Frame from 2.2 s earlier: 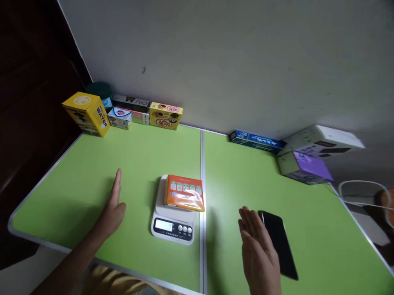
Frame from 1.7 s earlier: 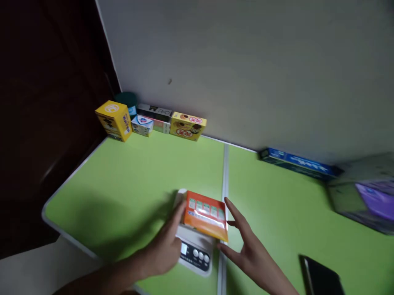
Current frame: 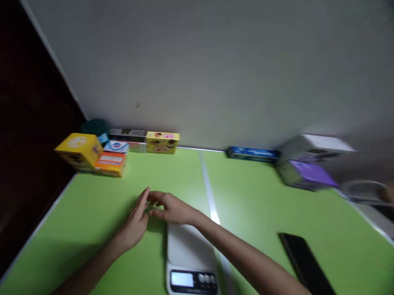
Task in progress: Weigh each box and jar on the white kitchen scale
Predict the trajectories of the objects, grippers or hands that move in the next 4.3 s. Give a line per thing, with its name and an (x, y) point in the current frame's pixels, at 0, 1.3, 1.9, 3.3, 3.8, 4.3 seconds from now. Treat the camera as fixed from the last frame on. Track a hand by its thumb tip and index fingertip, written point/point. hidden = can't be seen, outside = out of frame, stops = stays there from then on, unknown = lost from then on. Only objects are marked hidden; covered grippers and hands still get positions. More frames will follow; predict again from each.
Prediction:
purple tissue pack: (307, 175) (291, 199) (197, 235) (116, 205) (79, 183) (77, 185)
left hand: (149, 211)/(147, 188) (292, 200)/(267, 188) (177, 261)/(170, 230) (82, 224)/(93, 204) (56, 186)/(61, 183) (136, 177)/(139, 164)
right hand: (149, 213)/(139, 201) (321, 219)/(298, 205) (233, 277)/(218, 241) (129, 228)/(139, 201) (73, 204)/(94, 181) (165, 155)/(169, 145)

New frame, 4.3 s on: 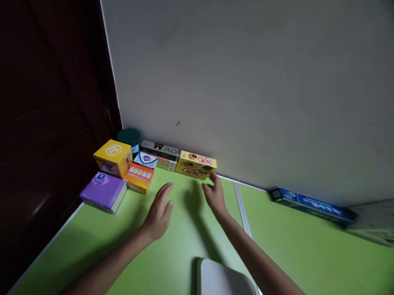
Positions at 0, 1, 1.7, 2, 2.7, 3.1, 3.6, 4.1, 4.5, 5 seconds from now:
flat yellow snack box with pink logo: (196, 166) (99, 246) (55, 241) (56, 235) stops
blue toothpaste box: (313, 206) (313, 206) (313, 206) (313, 206) (313, 206) (312, 204) (306, 231) outside outside outside
left hand: (167, 204)/(172, 187) (87, 275)/(79, 252) (55, 268)/(46, 259) (49, 283)/(12, 275) outside/(304, 286) (309, 211)/(309, 198) (300, 234)/(290, 213) outside/(208, 288) outside/(169, 255) outside/(161, 289)
right hand: (200, 182)/(205, 171) (125, 232)/(117, 207) (85, 271)/(80, 230) (113, 282)/(108, 243) outside (360, 236)/(357, 222) (367, 263)/(367, 237) outside outside outside

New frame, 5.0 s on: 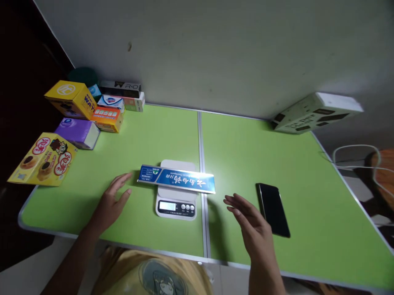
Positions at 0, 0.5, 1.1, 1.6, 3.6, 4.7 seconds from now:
blue toothpaste box: (177, 179) (180, 181) (166, 175) (104, 169) hidden (91, 158)
white box with chocolate pictures: (316, 113) (316, 113) (316, 113) hidden (328, 108) (189, 168)
left hand: (130, 188)/(132, 175) (142, 186)/(144, 162) (127, 191)/(129, 171) (99, 195)/(88, 193) (321, 120)/(321, 99) (156, 204)/(158, 171)
right hand: (234, 208)/(233, 196) (217, 194)/(218, 173) (195, 175)/(192, 159) (129, 147)/(124, 137) (345, 121)/(351, 109) (212, 204)/(216, 170)

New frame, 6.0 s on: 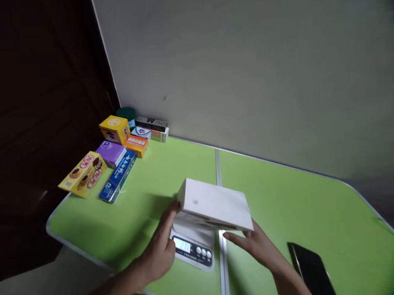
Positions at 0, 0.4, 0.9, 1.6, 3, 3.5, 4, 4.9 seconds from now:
flat yellow snack box with pink logo: (84, 174) (84, 174) (84, 174) (84, 174) (84, 174) (84, 174) (84, 174) (81, 183)
white box with chocolate pictures: (214, 208) (187, 167) (162, 132) stops
left hand: (167, 240)/(175, 206) (164, 192)/(161, 167) (152, 170)/(153, 152) (155, 184)/(160, 168) (145, 143)/(146, 136) (141, 125)/(151, 125) (145, 125)/(150, 125) (74, 202)/(67, 193)
right hand: (224, 229)/(223, 201) (194, 184)/(199, 167) (170, 144)/(172, 131) (177, 156)/(177, 150) (213, 171)/(213, 158) (181, 129)/(175, 126) unknown

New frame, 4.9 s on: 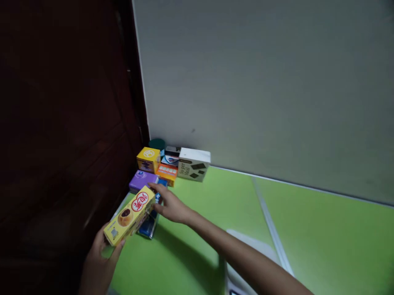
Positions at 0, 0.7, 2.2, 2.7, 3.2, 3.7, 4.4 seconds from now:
flat yellow snack box with pink logo: (130, 216) (267, 259) outside outside outside outside outside
left hand: (122, 237)/(112, 225) (239, 264)/(231, 228) (390, 275)/(379, 246) outside outside outside (389, 276)/(390, 268)
right hand: (151, 206)/(145, 185) (308, 288)/(292, 252) outside outside outside outside (389, 262)/(363, 251)

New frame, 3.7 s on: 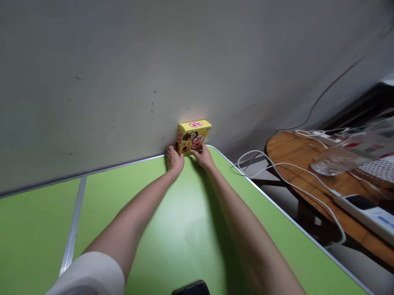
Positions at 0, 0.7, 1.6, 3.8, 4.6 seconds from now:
white box with chocolate pictures: outside outside outside outside (219, 218)
left hand: (181, 155)/(177, 150) outside/(104, 286) outside unknown
right hand: (189, 151)/(193, 146) outside/(86, 276) outside unknown

